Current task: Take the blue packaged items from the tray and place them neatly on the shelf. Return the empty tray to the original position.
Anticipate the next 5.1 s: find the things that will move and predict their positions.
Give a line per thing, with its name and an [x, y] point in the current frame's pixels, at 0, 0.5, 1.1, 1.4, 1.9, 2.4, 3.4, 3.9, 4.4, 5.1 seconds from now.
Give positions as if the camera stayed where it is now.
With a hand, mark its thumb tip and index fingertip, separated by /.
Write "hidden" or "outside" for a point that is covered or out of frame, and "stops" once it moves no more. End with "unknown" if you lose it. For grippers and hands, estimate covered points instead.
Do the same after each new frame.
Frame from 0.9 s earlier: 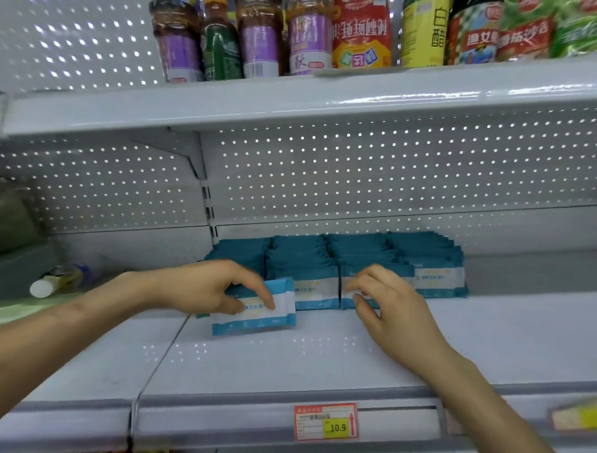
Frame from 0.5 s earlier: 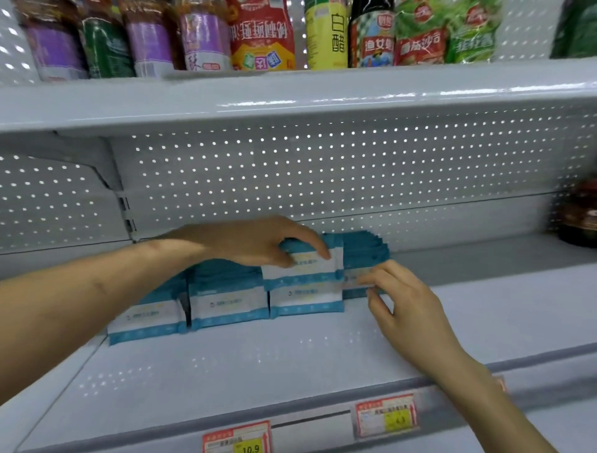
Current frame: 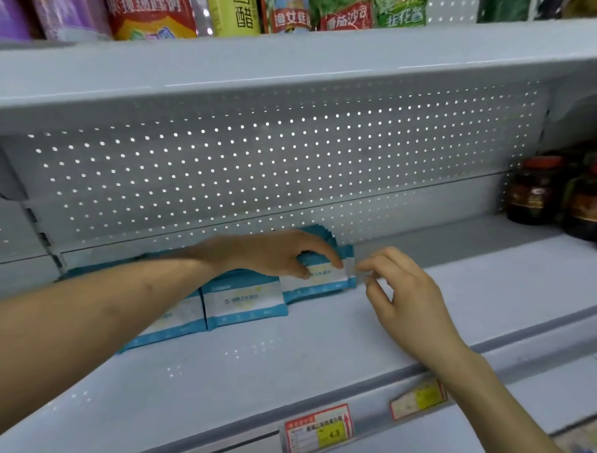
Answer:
blue and white wipes pack: [317, 276] [312, 280] [309, 288] [309, 288] [309, 288] [309, 288] [309, 288] [309, 288] [309, 288] hidden
left hand: [305, 274]/[337, 264] [301, 280]/[321, 273] [322, 310]/[346, 294] [393, 412]/[429, 396] outside outside outside outside outside unknown
right hand: [372, 281]/[359, 272] [368, 280]/[355, 271] [393, 328]/[375, 311] outside unknown

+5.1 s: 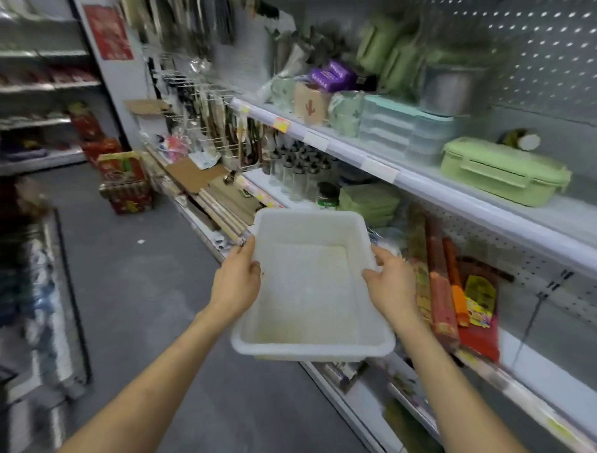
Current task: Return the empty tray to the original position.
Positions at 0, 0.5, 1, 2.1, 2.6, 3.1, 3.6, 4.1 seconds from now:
white plastic tray: [312, 284] [189, 236] [123, 195] [107, 149] [97, 135] [87, 140] [94, 162] [110, 188]
left hand: [252, 262]/[250, 231] [131, 229]/[125, 210] [74, 186]/[65, 174] [78, 122]/[80, 114] [58, 123]/[48, 115] [50, 138]/[45, 131] [64, 164]/[59, 158] [90, 192]/[81, 185]
right hand: [370, 275]/[365, 252] [223, 212]/[218, 197] [153, 170]/[147, 158] [112, 117]/[103, 108] [114, 117]/[110, 109] [109, 128]/[108, 119] [115, 154]/[115, 147] [127, 179]/[127, 174]

